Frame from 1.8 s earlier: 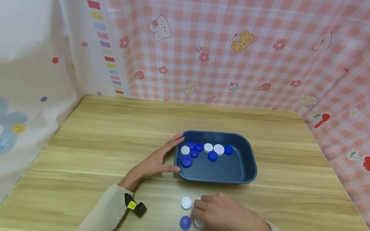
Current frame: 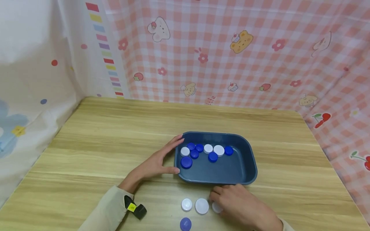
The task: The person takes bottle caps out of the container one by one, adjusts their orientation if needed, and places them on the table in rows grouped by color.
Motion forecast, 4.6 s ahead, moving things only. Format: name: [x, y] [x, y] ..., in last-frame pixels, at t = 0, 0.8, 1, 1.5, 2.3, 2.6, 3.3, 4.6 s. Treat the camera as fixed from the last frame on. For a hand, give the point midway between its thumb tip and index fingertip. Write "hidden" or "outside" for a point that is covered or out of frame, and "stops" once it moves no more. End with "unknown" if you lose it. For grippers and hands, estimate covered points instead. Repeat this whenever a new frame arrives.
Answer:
blue bottle cap: [228, 151] [228, 151] [228, 151] [228, 151] [228, 154] [226, 158] [224, 161] [227, 168]
right hand: [211, 201] [216, 191] [221, 173] [224, 156] [224, 153] [222, 159] [221, 162] [223, 170]

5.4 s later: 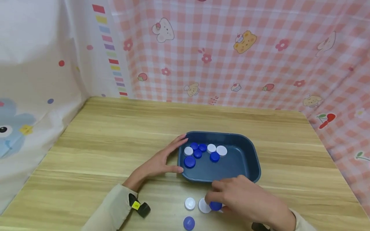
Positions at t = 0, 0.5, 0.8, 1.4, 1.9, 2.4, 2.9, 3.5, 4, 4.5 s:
blue bottle cap: [216, 205] [205, 223] [203, 226] [200, 226] [200, 227] [200, 225] stops
right hand: [212, 204] [199, 224] [197, 225] [194, 227] [193, 227] [195, 226] [206, 206] [213, 177] [214, 163] [214, 159]

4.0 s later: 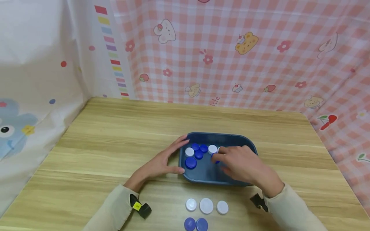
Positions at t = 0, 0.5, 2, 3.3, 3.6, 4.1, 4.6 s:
blue bottle cap: [217, 160] [216, 159] [216, 162] [226, 175] [225, 189] [223, 210] [220, 223]
right hand: [215, 164] [215, 160] [212, 161] [223, 176] [222, 190] [216, 210] [212, 221]

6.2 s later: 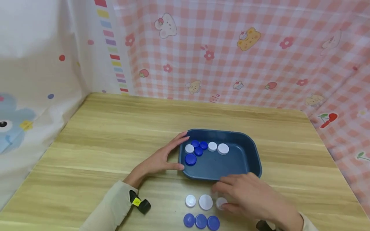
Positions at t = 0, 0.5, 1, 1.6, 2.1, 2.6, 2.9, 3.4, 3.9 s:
large white bottle cap: [223, 149] [223, 149] [223, 149] [224, 152] [225, 153] [230, 157] [234, 163] [237, 175] [239, 189]
right hand: [213, 196] [218, 160] [221, 150] [218, 152] [220, 153] [225, 157] [229, 164] [231, 176] [233, 189]

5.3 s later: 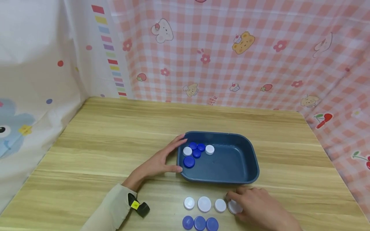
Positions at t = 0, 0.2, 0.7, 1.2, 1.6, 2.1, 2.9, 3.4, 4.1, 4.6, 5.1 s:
right hand: [226, 207] [225, 208] [225, 207] [224, 209] [227, 200] [228, 184] [219, 161] [215, 153] [209, 150] [207, 152] [207, 152]

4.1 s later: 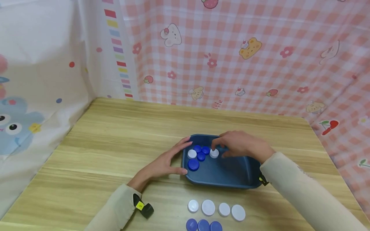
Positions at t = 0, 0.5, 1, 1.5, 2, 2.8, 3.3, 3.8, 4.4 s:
small white bottle cap: [214, 153] [214, 153] [215, 153] [215, 154] [216, 154] [231, 161] [242, 173] [254, 192] [259, 210]
right hand: [214, 153] [212, 154] [211, 155] [211, 155] [212, 155] [227, 162] [238, 176] [248, 193] [250, 211]

